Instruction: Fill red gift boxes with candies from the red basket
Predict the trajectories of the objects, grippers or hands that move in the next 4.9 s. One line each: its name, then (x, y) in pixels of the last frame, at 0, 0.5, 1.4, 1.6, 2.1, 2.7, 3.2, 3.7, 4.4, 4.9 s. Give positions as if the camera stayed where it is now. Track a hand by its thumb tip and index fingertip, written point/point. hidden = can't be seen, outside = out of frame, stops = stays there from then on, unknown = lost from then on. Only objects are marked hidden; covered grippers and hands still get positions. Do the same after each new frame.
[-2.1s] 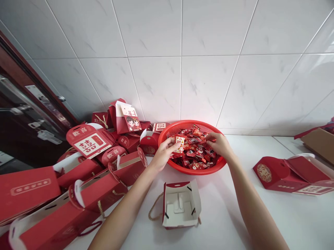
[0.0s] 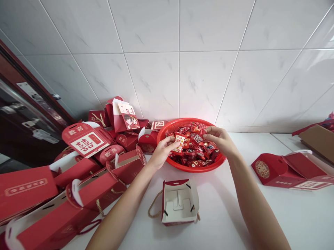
bunch of wrapped candies: (179, 144) (180, 142) (179, 141) (178, 140) (177, 139) (177, 139) (178, 140) (171, 134) stops
left hand: (183, 142)/(178, 144) (185, 144)/(183, 141) (184, 147)/(180, 137) (184, 147)/(180, 137) (181, 144)/(178, 137) (182, 143)/(178, 137) (184, 146)/(178, 137) (176, 138)/(170, 133) (172, 137)/(168, 133) (173, 137)/(169, 133)
right hand: (201, 135)/(205, 136) (188, 140)/(192, 140) (197, 144)/(202, 150) (197, 140)/(201, 145) (202, 137)/(203, 139) (189, 146)/(189, 138) (187, 148)/(185, 138) (200, 125)/(200, 124) (191, 132)/(192, 129) (195, 127)/(197, 127)

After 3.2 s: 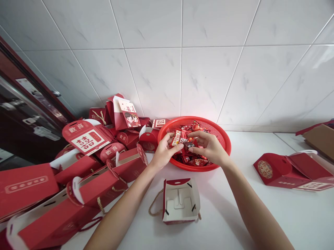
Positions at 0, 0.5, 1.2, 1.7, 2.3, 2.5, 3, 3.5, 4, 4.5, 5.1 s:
red gift box with rope handle: (181, 201) (181, 201) (181, 201) (181, 201) (181, 201) (181, 201) (181, 201) (181, 201) (181, 201) (181, 201) (182, 211)
bunch of wrapped candies: (179, 138) (172, 132) (168, 130) (169, 131) (171, 131) (172, 131) (172, 132) (175, 134) (173, 133) (177, 170) (179, 207)
red and white wrapped candy: hidden hidden hidden hidden hidden hidden hidden (191, 140) (193, 136) (201, 171) (207, 192)
left hand: (185, 145)/(180, 135) (178, 137)/(172, 132) (174, 135)/(169, 131) (175, 136)/(170, 131) (176, 137)/(171, 131) (176, 137)/(171, 131) (177, 137)/(171, 131) (180, 138)/(174, 131) (179, 137)/(173, 131) (180, 176)/(187, 156) (170, 206)/(171, 216)
right hand: (189, 147)/(187, 136) (202, 124)/(202, 123) (192, 131)/(194, 128) (196, 126)/(199, 126) (208, 139)/(205, 138) (211, 149)/(203, 142) (207, 137)/(205, 137) (193, 141)/(197, 141) (195, 137)/(200, 136) (202, 171)/(200, 167) (203, 197)/(207, 210)

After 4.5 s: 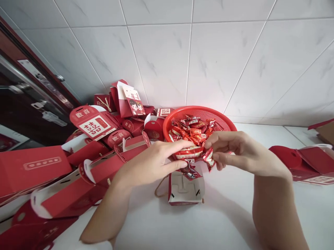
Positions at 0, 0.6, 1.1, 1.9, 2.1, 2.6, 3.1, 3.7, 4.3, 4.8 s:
red gift box with rope handle: (186, 187) (186, 194) (187, 194) (182, 184) (183, 184) (182, 183) (178, 183) (174, 182) stops
bunch of wrapped candies: (188, 154) (186, 189) (186, 188) (185, 187) (185, 186) (183, 184) (175, 183) stops
red and white wrapped candy: (209, 158) (212, 179) (209, 181) (208, 183) (208, 184) (207, 182) (212, 174) (190, 152) (186, 155) (188, 168)
left hand: (186, 162)/(194, 144) (174, 190)/(175, 197) unknown
right hand: (210, 158)/(207, 155) (207, 183)/(211, 195) (206, 184)/(214, 191) (205, 187)/(208, 192) (206, 187)/(209, 193) (203, 186)/(208, 192) (217, 178)/(204, 176) (194, 151)/(198, 151) (190, 158)/(195, 158) (195, 165)/(191, 165)

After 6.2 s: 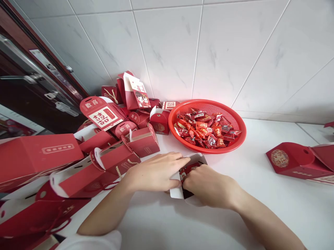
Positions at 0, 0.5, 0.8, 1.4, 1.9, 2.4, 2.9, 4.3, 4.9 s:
red gift box with rope handle: (188, 177) (192, 177) (189, 180) (189, 177) (188, 180) (188, 180) (191, 180) (200, 187) (271, 160)
left hand: (182, 182)/(193, 168) (180, 182)/(190, 166) (176, 180)/(189, 169) (182, 179)/(194, 159) (192, 176)/(181, 166) (192, 179)/(180, 169) (191, 174)/(181, 175) (199, 189)/(193, 175) (199, 180)/(196, 175)
right hand: (194, 191)/(197, 194) (209, 163)/(203, 168) (205, 171)/(194, 169) (210, 172)/(204, 171) (199, 184)/(199, 180) (201, 193)/(205, 185) (205, 178)/(216, 180) (196, 204)/(191, 165) (269, 162)/(263, 143)

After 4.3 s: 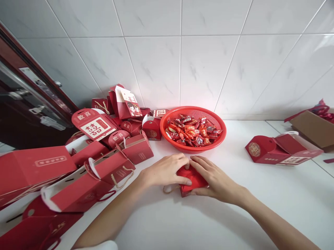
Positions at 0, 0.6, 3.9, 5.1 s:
red gift box with rope handle: (192, 180) (248, 151) (276, 151) (276, 151)
red gift box with rounded flaps and double-happiness label: (34, 172) (34, 172) (126, 155) (183, 172)
left hand: (192, 184)/(186, 173) (191, 174)/(188, 172) (126, 155)/(143, 164) (178, 171)/(175, 178)
right hand: (190, 197)/(184, 164) (246, 153)/(241, 138) (235, 141)/(231, 140) (184, 166)/(184, 173)

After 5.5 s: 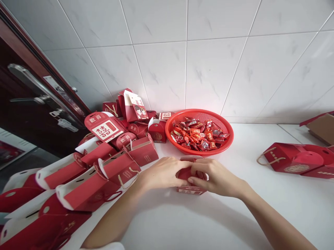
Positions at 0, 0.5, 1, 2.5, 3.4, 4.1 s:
red gift box with rounded flaps and double-happiness label: (191, 177) (191, 177) (189, 177) (180, 182) (183, 177) (185, 174)
left hand: (191, 182)/(191, 177) (175, 174)/(178, 170) (167, 172)/(179, 169) (181, 204)/(180, 154) (186, 197)/(186, 150) (191, 191)/(188, 159)
right hand: (190, 178)/(196, 183) (213, 177)/(216, 177) (212, 184)/(216, 182) (188, 189)/(191, 164) (206, 184)/(194, 159) (211, 163)/(202, 152)

